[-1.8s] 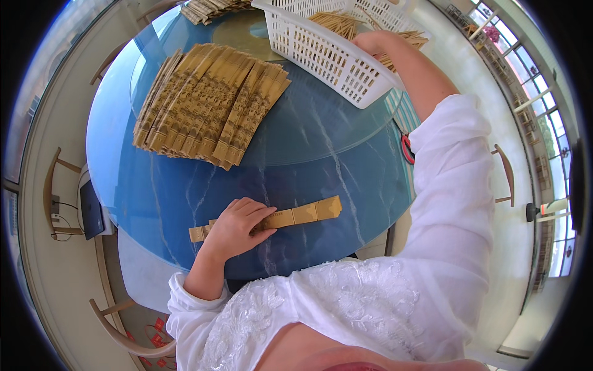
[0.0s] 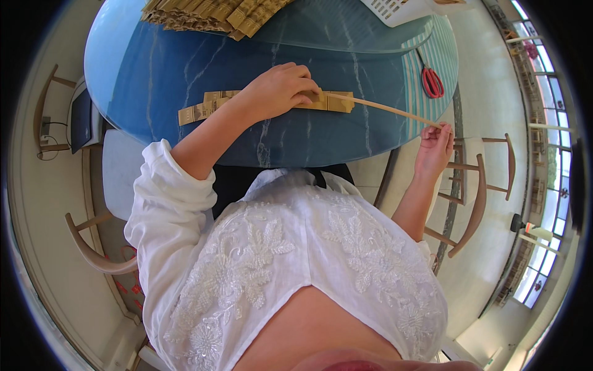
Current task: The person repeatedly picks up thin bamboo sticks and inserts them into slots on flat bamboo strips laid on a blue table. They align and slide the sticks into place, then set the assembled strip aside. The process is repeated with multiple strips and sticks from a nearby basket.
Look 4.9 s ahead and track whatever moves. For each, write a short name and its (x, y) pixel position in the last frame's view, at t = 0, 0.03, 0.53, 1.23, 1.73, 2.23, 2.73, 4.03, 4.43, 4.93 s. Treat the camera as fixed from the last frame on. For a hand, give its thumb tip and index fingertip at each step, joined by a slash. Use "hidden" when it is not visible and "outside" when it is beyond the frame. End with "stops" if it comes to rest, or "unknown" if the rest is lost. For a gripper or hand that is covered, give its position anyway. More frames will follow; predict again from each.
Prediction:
bamboo-patterned paper sleeve: (250, 102) (250, 102) (251, 108) (252, 106) (263, 93) (264, 91) (268, 93) (257, 85) (252, 83) (250, 82)
thin bamboo chopstick: (389, 109) (389, 108) (384, 110) (357, 106) (347, 96) (338, 95) (335, 95) hidden hidden hidden
left hand: (308, 100)/(314, 92) (308, 100)/(315, 92) (312, 104)/(312, 97) (316, 105)/(312, 98) (297, 86)/(294, 83) (297, 84)/(295, 80) (296, 87)/(295, 85) (286, 84)/(285, 80) (283, 76)/(281, 72) (284, 72)/(282, 69)
right hand: (450, 128)/(441, 124) (450, 127)/(440, 124) (447, 123)/(437, 121) (408, 106)/(398, 106) (405, 101)/(394, 98) (380, 91)/(355, 81) (341, 93)/(325, 91) outside outside (524, 54)/(517, 44)

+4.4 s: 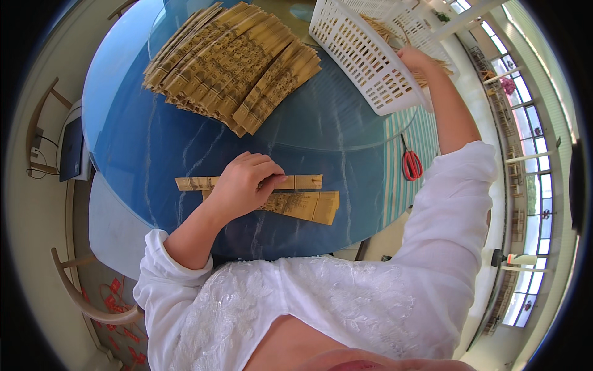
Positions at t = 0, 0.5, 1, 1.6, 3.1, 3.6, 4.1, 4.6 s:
bamboo-patterned paper sleeve: (250, 183) (248, 179) (249, 178) (251, 179) (244, 181) (248, 180) (253, 179) (326, 171)
thin bamboo chopstick: hidden (485, 103) (381, 178) (357, 170) (310, 173) hidden hidden hidden
right hand: (392, 61)/(391, 62) (503, 141)/(499, 130) (449, 184)/(437, 184) (420, 169)/(408, 169) (320, 168)/(306, 167) (323, 171)/(306, 166) (331, 172)/(317, 167) (405, 176)/(395, 168)

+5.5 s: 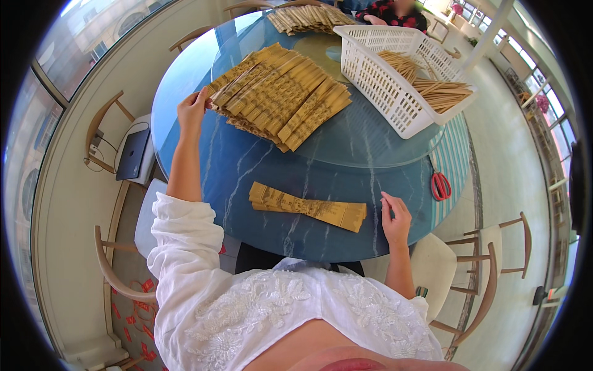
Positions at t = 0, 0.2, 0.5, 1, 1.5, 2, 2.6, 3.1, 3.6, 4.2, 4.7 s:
thin bamboo chopstick: hidden hidden hidden hidden hidden hidden hidden hidden (424, 72) (324, 188) (335, 226)
thin bamboo chopstick: hidden hidden hidden hidden hidden hidden hidden hidden (424, 76) (319, 195) (334, 230)
left hand: (205, 86)/(209, 93) (208, 90)/(210, 99) (211, 88)/(214, 96) (205, 98)/(210, 95) (301, 219)/(309, 200) (297, 222)/(303, 205) (299, 216)/(303, 201) (301, 213)/(303, 198) (301, 209)/(302, 196) (307, 177)/(327, 181) (320, 216)/(335, 223)
right hand: (386, 201)/(385, 193) (386, 201)/(384, 193) (386, 201)/(384, 193) (423, 120)/(421, 108) (396, 81)/(394, 83) (399, 89)/(401, 93) (403, 92)/(406, 97) (415, 84)/(419, 86) (452, 86)/(449, 85) (387, 248)/(380, 242) (389, 232)/(373, 227)

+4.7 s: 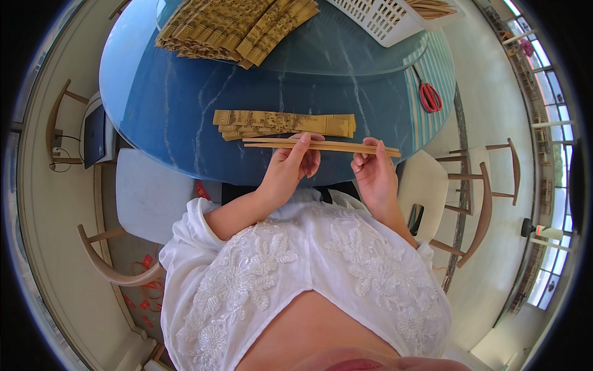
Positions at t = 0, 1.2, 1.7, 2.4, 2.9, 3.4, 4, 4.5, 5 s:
bamboo-patterned paper sleeve: (276, 120) (274, 126) (275, 121) (276, 122) (278, 127) (283, 128) (289, 132) (292, 132) (293, 128)
thin bamboo chopstick: (322, 143) (395, 144) (394, 145) (394, 143) (373, 138) (381, 133) (354, 129) (354, 127) (356, 120)
thin bamboo chopstick: (322, 147) (395, 156) (393, 156) (392, 156) (371, 153) (374, 148) (347, 146) (368, 137) (347, 147)
left hand: (302, 133)/(321, 140) (332, 135)/(335, 127) (334, 133)/(335, 129) (334, 130)/(334, 127) (338, 128)/(338, 122) (319, 122)/(315, 122) (323, 126)/(319, 128) (304, 127)/(303, 131) (306, 122)/(305, 127)
right hand: (384, 144)/(365, 140) (438, 148)/(428, 145) (437, 147)/(427, 145) (435, 146)/(425, 143) (416, 140)/(405, 138) (421, 133)/(409, 130) (387, 123)/(373, 122) (412, 125)/(401, 117) (389, 122)/(377, 107)

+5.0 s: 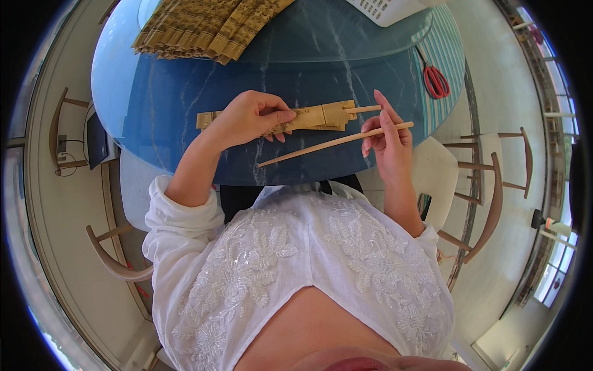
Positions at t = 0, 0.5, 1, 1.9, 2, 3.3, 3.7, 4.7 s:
bamboo-patterned paper sleeve: (282, 121) (284, 115) (285, 114) (276, 119) (275, 120) (281, 123) (284, 124) (321, 115)
thin bamboo chopstick: (338, 141) (338, 142) (319, 158) (409, 121) (409, 121) (349, 118) (344, 114) hidden
left hand: (291, 116)/(292, 120) (286, 110)/(285, 117) (288, 109)/(287, 115) (270, 118)/(273, 120) (270, 118)/(273, 120) (276, 122)/(280, 124) (280, 121)/(282, 124) (278, 134)/(282, 127)
right hand: (385, 113)/(372, 95) (379, 117)/(377, 90) (352, 130)/(346, 103) (474, 128)/(459, 116) (473, 127)/(459, 116) (404, 109)/(391, 97) (400, 108)/(396, 101) (394, 97)/(397, 87)

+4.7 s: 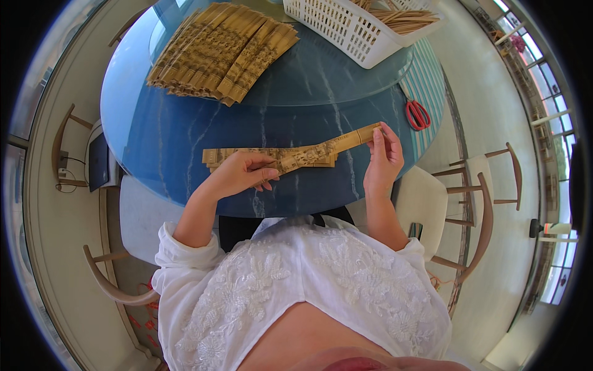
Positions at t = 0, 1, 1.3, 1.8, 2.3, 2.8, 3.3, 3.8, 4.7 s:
bamboo-patterned paper sleeve: (313, 154) (310, 155) (293, 123) (175, 49) (175, 44) hidden hidden hidden hidden
left hand: (275, 171)/(279, 165) (253, 180)/(258, 174) (230, 162)/(238, 157) (144, 87)/(150, 83) (148, 72)/(147, 72) (259, 149)/(262, 134) (283, 165)/(283, 149) (283, 161)/(284, 147) (281, 161)/(280, 150)
right hand: (377, 133)/(380, 124) (374, 130)/(380, 118) (376, 131)/(384, 116) (361, 133)/(363, 120) (360, 134)/(360, 121) (362, 135)/(361, 123) (392, 80)/(391, 64) (356, 16)/(355, 19) (355, 23)/(355, 28)

